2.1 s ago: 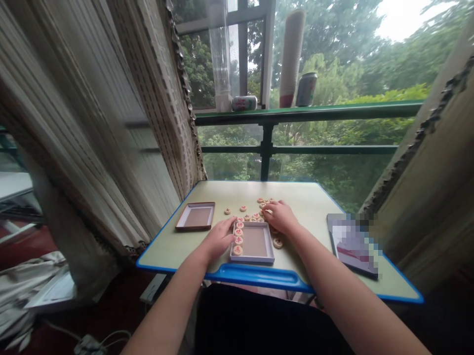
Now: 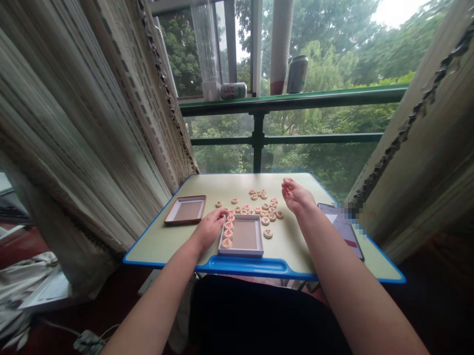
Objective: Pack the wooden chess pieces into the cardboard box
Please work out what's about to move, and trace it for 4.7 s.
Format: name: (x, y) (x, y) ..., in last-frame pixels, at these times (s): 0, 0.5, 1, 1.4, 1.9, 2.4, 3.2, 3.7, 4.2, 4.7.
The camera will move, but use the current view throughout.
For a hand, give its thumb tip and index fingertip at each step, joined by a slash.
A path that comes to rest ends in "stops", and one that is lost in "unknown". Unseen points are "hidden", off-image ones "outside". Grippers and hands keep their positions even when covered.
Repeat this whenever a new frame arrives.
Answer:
round wooden chess piece: (285, 181) (282, 180) (239, 226) (238, 225) (237, 222) (237, 223) (237, 223) (237, 223) (237, 223) hidden
round wooden chess piece: hidden hidden hidden hidden hidden hidden (259, 210) (248, 203) (245, 207) (239, 221)
left hand: (223, 218)/(230, 214) (224, 218)/(229, 214) (224, 217)/(229, 213) (224, 218)/(230, 214) (224, 217)/(230, 214) (223, 218)/(230, 213) (222, 218)/(231, 212) (221, 211)/(228, 205) (234, 194)/(237, 195) (229, 203)/(232, 207)
right hand: (283, 180)/(288, 178) (280, 177)/(280, 177) (241, 229)/(240, 226) (239, 225)/(241, 223) (238, 225)/(239, 222) (250, 213)/(247, 211) (257, 209)/(259, 210) (247, 205)/(243, 200) (244, 210)/(242, 203) (239, 223)/(236, 216)

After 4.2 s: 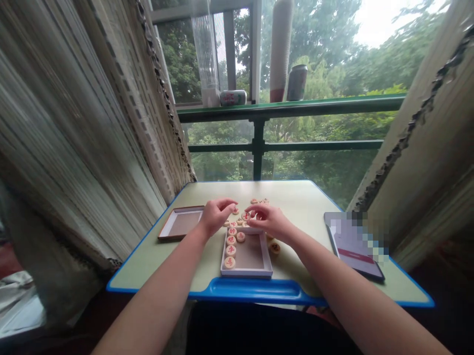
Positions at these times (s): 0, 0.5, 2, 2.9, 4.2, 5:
round wooden chess piece: (248, 218) (240, 233) stops
round wooden chess piece: hidden hidden hidden (267, 221) (241, 247) (240, 243)
left hand: (236, 204)/(238, 204) (231, 213)/(233, 218) (229, 221)/(232, 224) (241, 225)/(236, 223) (233, 217)/(233, 224) (232, 219)/(234, 224)
right hand: (247, 221)/(244, 213) (242, 236)/(238, 228) (260, 214)/(260, 215) (264, 223)/(263, 219) (242, 252)/(243, 252) (240, 246)/(242, 246)

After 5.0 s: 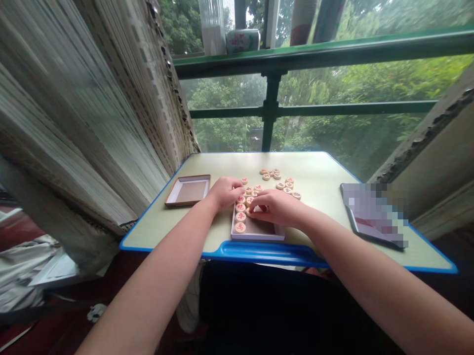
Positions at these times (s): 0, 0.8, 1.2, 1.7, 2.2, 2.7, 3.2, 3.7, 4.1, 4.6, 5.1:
round wooden chess piece: hidden hidden (271, 187) (253, 209) stops
round wooden chess piece: hidden hidden hidden hidden hidden hidden hidden hidden (242, 188) (243, 182) (252, 182)
left hand: (242, 189)/(243, 194) (232, 183)/(242, 181) (231, 188)/(240, 189) (231, 184)/(241, 189) (231, 186)/(240, 189) (230, 185)/(239, 189) (231, 186)/(240, 190) (235, 189)/(244, 190) (245, 188)/(240, 188) (247, 182)/(243, 181) (256, 183)/(254, 180)
right hand: (251, 214)/(253, 215) (264, 184)/(259, 185) (269, 184)/(271, 185) (255, 205)/(256, 205) (252, 212)/(252, 213) (254, 211)/(252, 207) (253, 212)/(251, 210) (254, 210)/(255, 207) (262, 195)/(261, 197) (262, 191)/(260, 192) (256, 193)/(253, 186)

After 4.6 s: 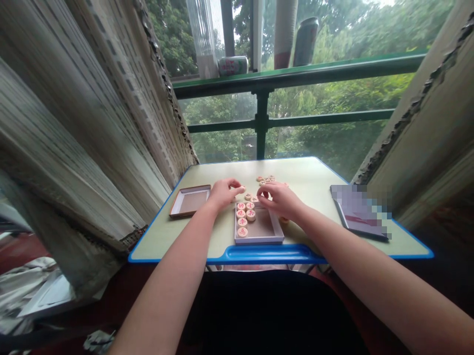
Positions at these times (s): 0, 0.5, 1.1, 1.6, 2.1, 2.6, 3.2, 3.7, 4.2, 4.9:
round wooden chess piece: (241, 189) (249, 189) (253, 193) (256, 216) (253, 225) stops
round wooden chess piece: hidden hidden hidden hidden hidden hidden hidden hidden (282, 187) (271, 181)
left hand: (245, 189)/(241, 188) (253, 190)/(251, 187) (253, 193)/(252, 192) (246, 187)/(246, 187) (245, 191)/(245, 190) (245, 191)/(244, 191) (245, 192)/(245, 192) (244, 188)/(247, 190) (242, 181)/(248, 193) (249, 189)/(248, 190)
right hand: (259, 196)/(258, 197) (254, 199)/(250, 192) (254, 198)/(255, 193) (261, 220)/(258, 215) (260, 230)/(261, 223) (258, 225)/(261, 223) (258, 224)/(260, 221) (277, 189)/(273, 190) (282, 185)/(278, 185) (269, 182)/(269, 177)

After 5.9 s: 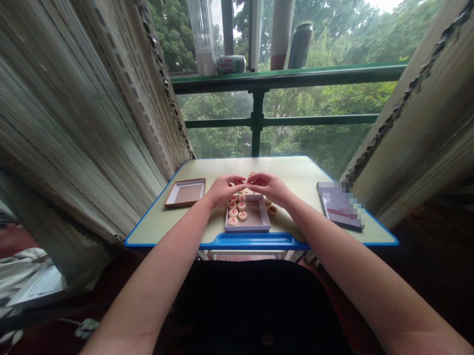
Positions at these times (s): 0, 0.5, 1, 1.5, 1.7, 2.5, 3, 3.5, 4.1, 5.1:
round wooden chess piece: (246, 183) (247, 183) (243, 212) stops
round wooden chess piece: hidden hidden hidden hidden hidden hidden hidden hidden (255, 178) (240, 177)
left hand: (248, 186)/(247, 180) (245, 186)/(246, 183) (239, 183)/(239, 189) (238, 184)/(238, 190) (239, 184)/(238, 190) (239, 185)/(238, 190) (234, 180)/(237, 183) (233, 173)/(240, 185) (235, 173)/(240, 184) (239, 182)/(236, 175)
right hand: (248, 188)/(248, 181) (248, 187)/(248, 183) (246, 216)/(245, 211) (244, 216)/(245, 212) (244, 216)/(245, 212) (248, 206)/(241, 205) (251, 197)/(244, 196) (258, 173)/(253, 172) (254, 177)/(253, 176) (241, 179)/(240, 173)

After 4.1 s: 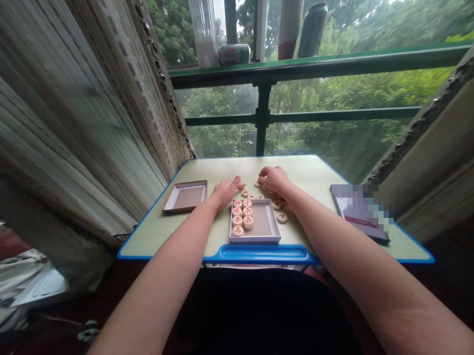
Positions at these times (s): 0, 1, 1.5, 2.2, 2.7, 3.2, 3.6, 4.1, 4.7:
round wooden chess piece: (261, 179) (244, 179) (241, 177) (240, 178) (242, 178) (242, 179) (244, 183) (252, 192) (261, 223)
left hand: (239, 176)/(245, 186) (243, 184)/(240, 176) (243, 182)/(241, 173) (242, 178)/(241, 174) (243, 178)/(240, 173) (244, 181)/(242, 175) (244, 182)/(243, 177) (240, 177)/(244, 175) (240, 179)/(243, 179)
right hand: (260, 179)/(259, 177) (245, 181)/(244, 175) (240, 181)/(242, 177) (239, 183)/(239, 178) (240, 183)/(239, 175) (239, 186)/(240, 181) (240, 189)/(242, 184) (254, 201)/(254, 197) (262, 232)/(263, 222)

